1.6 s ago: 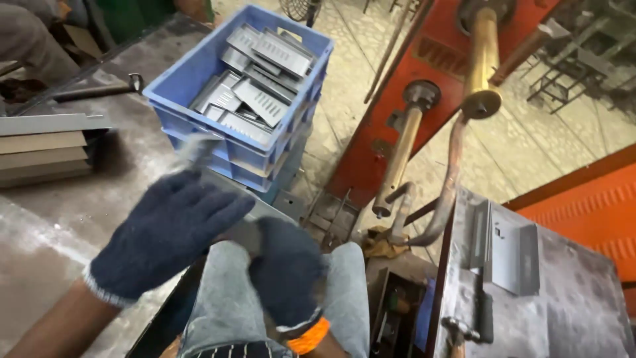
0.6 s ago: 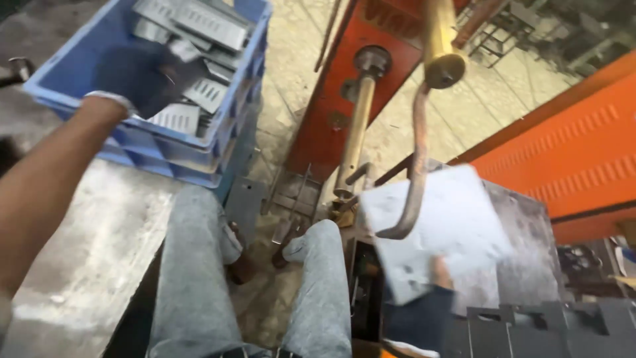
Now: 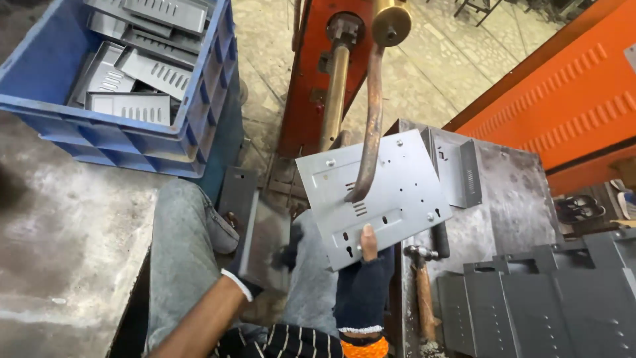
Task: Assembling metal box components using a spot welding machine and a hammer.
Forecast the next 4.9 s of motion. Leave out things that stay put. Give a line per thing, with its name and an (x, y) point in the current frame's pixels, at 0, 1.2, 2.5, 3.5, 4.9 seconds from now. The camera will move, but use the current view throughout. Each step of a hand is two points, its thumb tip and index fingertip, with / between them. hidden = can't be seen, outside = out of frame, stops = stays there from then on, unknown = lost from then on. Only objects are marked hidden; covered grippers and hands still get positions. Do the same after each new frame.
grey sheet-metal box chassis: (374, 197) (372, 196) (385, 137) (388, 175) (374, 144)
small louvered metal end panel: (264, 242) (300, 211) (319, 148) (352, 232) (377, 208)
left hand: (263, 221)/(278, 232) (290, 194)/(302, 183) (341, 201)/(304, 131) (319, 190)/(335, 176) (347, 213)/(338, 176)
right hand: (369, 232)/(375, 211) (357, 234)/(373, 209) (374, 169)/(376, 148) (412, 198)/(407, 181) (406, 161)/(395, 152)

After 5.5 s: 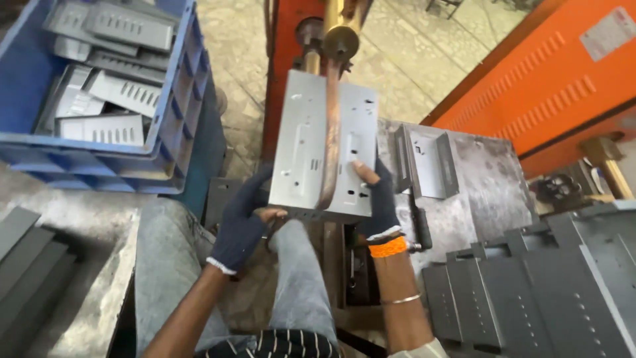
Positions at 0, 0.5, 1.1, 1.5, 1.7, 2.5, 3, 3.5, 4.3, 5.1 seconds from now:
grey sheet-metal box chassis: (326, 144) (303, 135) (336, 167) (328, 187) (321, 191) (311, 197) (322, 180) (324, 192) (334, 178) (357, 187)
small louvered metal end panel: (318, 214) (288, 204) (300, 212) (277, 223) (277, 228) (278, 236) (281, 220) (276, 229) (264, 200) (292, 177)
ball-peen hammer with wooden handle: (402, 277) (402, 277) (402, 277) (402, 277) (399, 265) (318, 288) (334, 285) (351, 309) (400, 208) hidden
left hand: (281, 205)/(271, 168) (249, 197)/(236, 160) (295, 191)/(267, 152) (280, 197)/(273, 198) (277, 192)/(273, 201) (272, 193)/(268, 202) (260, 203)/(267, 221) (250, 215)/(271, 203) (252, 175)/(254, 162) (300, 195)/(296, 132)
right hand: (359, 161)/(352, 151) (338, 154)/(323, 145) (358, 188)/(349, 177) (344, 203)/(345, 197) (388, 252)/(405, 252) (324, 268)/(329, 246) (331, 272)/(330, 258) (358, 299)/(359, 281) (395, 201)/(402, 190) (336, 165)/(346, 183)

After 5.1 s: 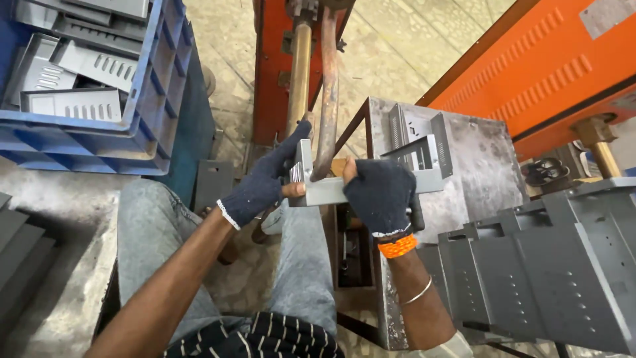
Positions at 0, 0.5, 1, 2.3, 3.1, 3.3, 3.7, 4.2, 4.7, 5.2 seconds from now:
grey sheet-metal box chassis: (368, 184) (368, 184) (370, 174) (234, 149) (239, 134) (248, 120) (259, 121) (244, 142) (352, 287) outside
small louvered metal end panel: (299, 173) (300, 174) (300, 170) (322, 182) (321, 178) (326, 171) (335, 158) (325, 179) (446, 325) (507, 314)
left hand: (308, 193)/(303, 126) (307, 195)/(306, 132) (309, 176)/(307, 129) (292, 156)/(268, 163) (297, 148)/(279, 151) (294, 138)/(281, 140) (304, 139)/(293, 138) (297, 158)/(282, 157) (412, 321)/(393, 323) outside/(472, 351)
right hand: (346, 161)/(355, 179) (343, 166)/(351, 180) (343, 153)/(354, 169) (310, 197)/(328, 154) (306, 185)/(328, 146) (326, 177)/(339, 154) (345, 161)/(332, 140) (355, 170)/(324, 155) (554, 291)/(527, 282) outside

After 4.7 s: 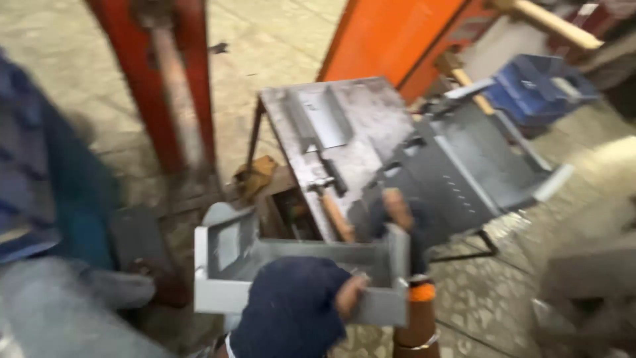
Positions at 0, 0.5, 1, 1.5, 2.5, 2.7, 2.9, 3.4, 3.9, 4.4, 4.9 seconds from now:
grey sheet-metal box chassis: (298, 273) (550, 146) (556, 146) (509, 170) stops
small louvered metal end panel: (397, 271) (440, 240) (482, 209) (525, 178) stops
flat file with black handle: (320, 149) (320, 149) (320, 149) (320, 149) (316, 149) (230, 178) (222, 200) (244, 241) (239, 227) (247, 208) (341, 164)
left hand: (355, 280)/(343, 289) (380, 310)/(412, 283) (386, 290)/(394, 280) (345, 302)/(370, 277) (183, 157)/(190, 143) (187, 127)/(209, 124) (198, 132)/(220, 130) (214, 157)/(232, 159) (212, 155)/(222, 156) (182, 123)/(204, 132) (184, 152)/(199, 147)
right hand: (469, 206)/(450, 207) (525, 145)/(550, 145) (561, 150)/(576, 139) (359, 146)/(361, 136) (321, 175)/(321, 165) (270, 244)/(268, 210) (248, 269)/(249, 236) (264, 280)/(252, 290) (268, 271)/(256, 282) (278, 229)/(268, 240) (342, 191)/(346, 179)

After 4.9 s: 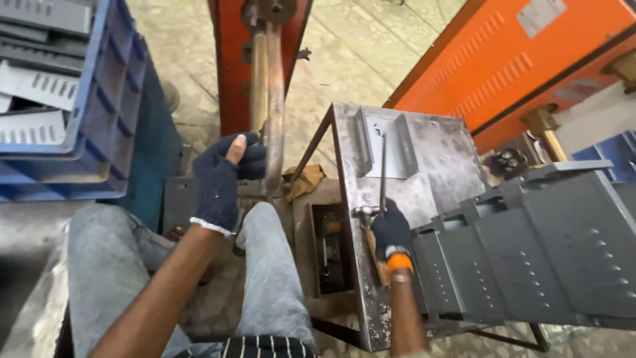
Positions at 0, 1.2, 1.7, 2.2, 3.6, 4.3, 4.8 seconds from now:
flat file with black handle: (383, 189) (363, 214) stops
grey sheet-metal box chassis: outside outside outside outside (20, 81) (16, 80) (48, 85)
small louvered metal end panel: (11, 134) (11, 134) (11, 134) (11, 134) (33, 130) outside outside
left hand: (239, 138)/(253, 137) (225, 146)/(236, 148) (119, 167)/(135, 168) outside (7, 138)/outside outside outside
right hand: (373, 215)/(380, 204) (350, 277)/(354, 274) unknown

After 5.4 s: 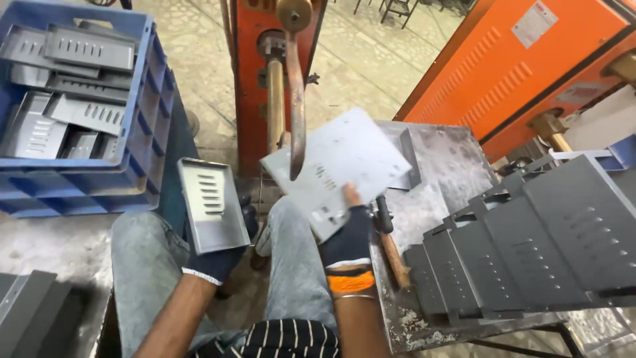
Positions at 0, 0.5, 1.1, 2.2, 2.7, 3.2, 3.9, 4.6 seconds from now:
grey sheet-metal box chassis: (338, 171) (310, 169) (312, 177) (317, 181) (312, 154) (312, 129) (313, 145) (315, 150)
small louvered metal end panel: (213, 205) (211, 198) (249, 203) (251, 206) (258, 190) (258, 157) (261, 178) (267, 197)
left hand: (194, 191)/(234, 192) (220, 201)/(239, 190) (229, 191)/(253, 211) (236, 186)/(260, 198) (287, 226)/(249, 176) (286, 202)/(250, 149) (284, 208)/(252, 160) (305, 270)/(317, 234)
right hand: (352, 186)/(344, 172) (317, 196)/(313, 185) (307, 215)/(312, 199) (467, 223)/(432, 213) (314, 192)/(320, 168) (313, 167)/(313, 152) (315, 169)/(318, 151) (326, 185)/(321, 170)

